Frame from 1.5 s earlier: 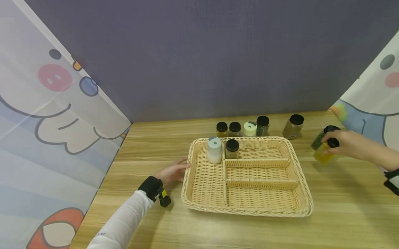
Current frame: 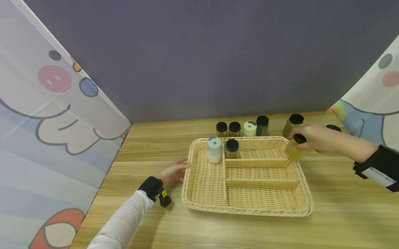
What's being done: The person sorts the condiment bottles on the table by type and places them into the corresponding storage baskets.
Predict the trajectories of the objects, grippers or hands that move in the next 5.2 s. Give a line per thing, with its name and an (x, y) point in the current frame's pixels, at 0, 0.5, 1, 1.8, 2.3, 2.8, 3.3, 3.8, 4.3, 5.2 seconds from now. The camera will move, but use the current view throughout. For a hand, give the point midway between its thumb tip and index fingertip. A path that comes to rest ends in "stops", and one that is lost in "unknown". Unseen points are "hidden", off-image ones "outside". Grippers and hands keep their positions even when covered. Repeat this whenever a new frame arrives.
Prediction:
black-lidded jar of yellow spice: (295, 147) (283, 148) (267, 153) (249, 160) (238, 164) (234, 168) (233, 170) stops
right hand: (295, 146) (282, 150) (266, 155) (247, 164) (235, 170) (231, 175) (230, 178) stops

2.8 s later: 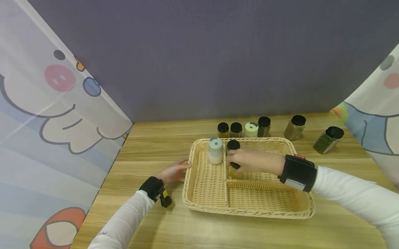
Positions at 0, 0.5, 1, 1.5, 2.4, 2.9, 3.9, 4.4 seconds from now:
right hand: (232, 175) (231, 178) (231, 180) (231, 180) (230, 179) (229, 177) (241, 159) (255, 145)

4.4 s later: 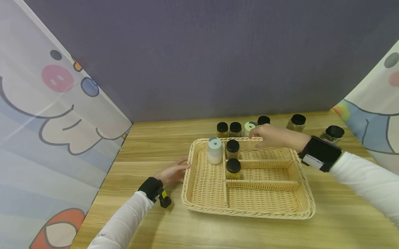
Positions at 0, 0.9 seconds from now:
right hand: (254, 145) (275, 126)

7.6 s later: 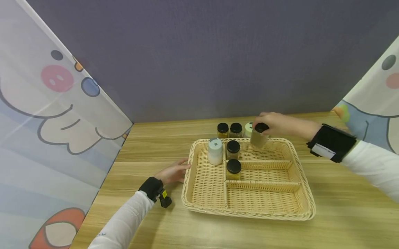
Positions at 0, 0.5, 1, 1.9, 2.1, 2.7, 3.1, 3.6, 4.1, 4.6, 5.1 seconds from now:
black-lidded jar of light brown spice: (259, 136) (253, 141) (250, 146) (248, 151) stops
right hand: (260, 133) (253, 141) (250, 147) (249, 155) (249, 156) (249, 158) (248, 158) (247, 157) (248, 153) (259, 147) (273, 139)

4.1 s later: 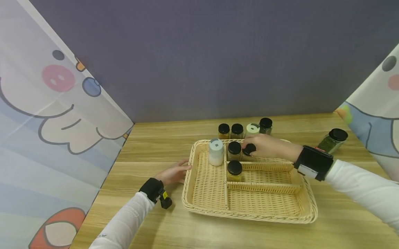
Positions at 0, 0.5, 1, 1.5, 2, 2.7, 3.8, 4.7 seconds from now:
right hand: (249, 154) (260, 148) (274, 141) (290, 138) (304, 135) (317, 134) (335, 137) (334, 139)

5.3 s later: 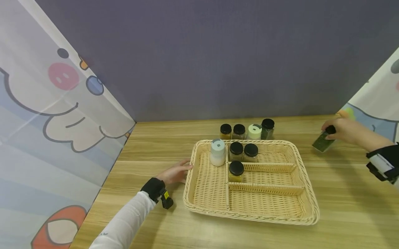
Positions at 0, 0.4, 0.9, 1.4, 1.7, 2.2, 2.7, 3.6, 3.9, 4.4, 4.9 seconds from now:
black-lidded jar of green herbs: (325, 139) (321, 138) (314, 139) (307, 141) (301, 144) (292, 150) (283, 156) (270, 167) (264, 172) (257, 177) (252, 182)
right hand: (331, 135) (325, 136) (317, 137) (310, 140) (305, 143) (295, 149) (285, 157) (270, 171) (265, 177) (256, 185) (249, 190)

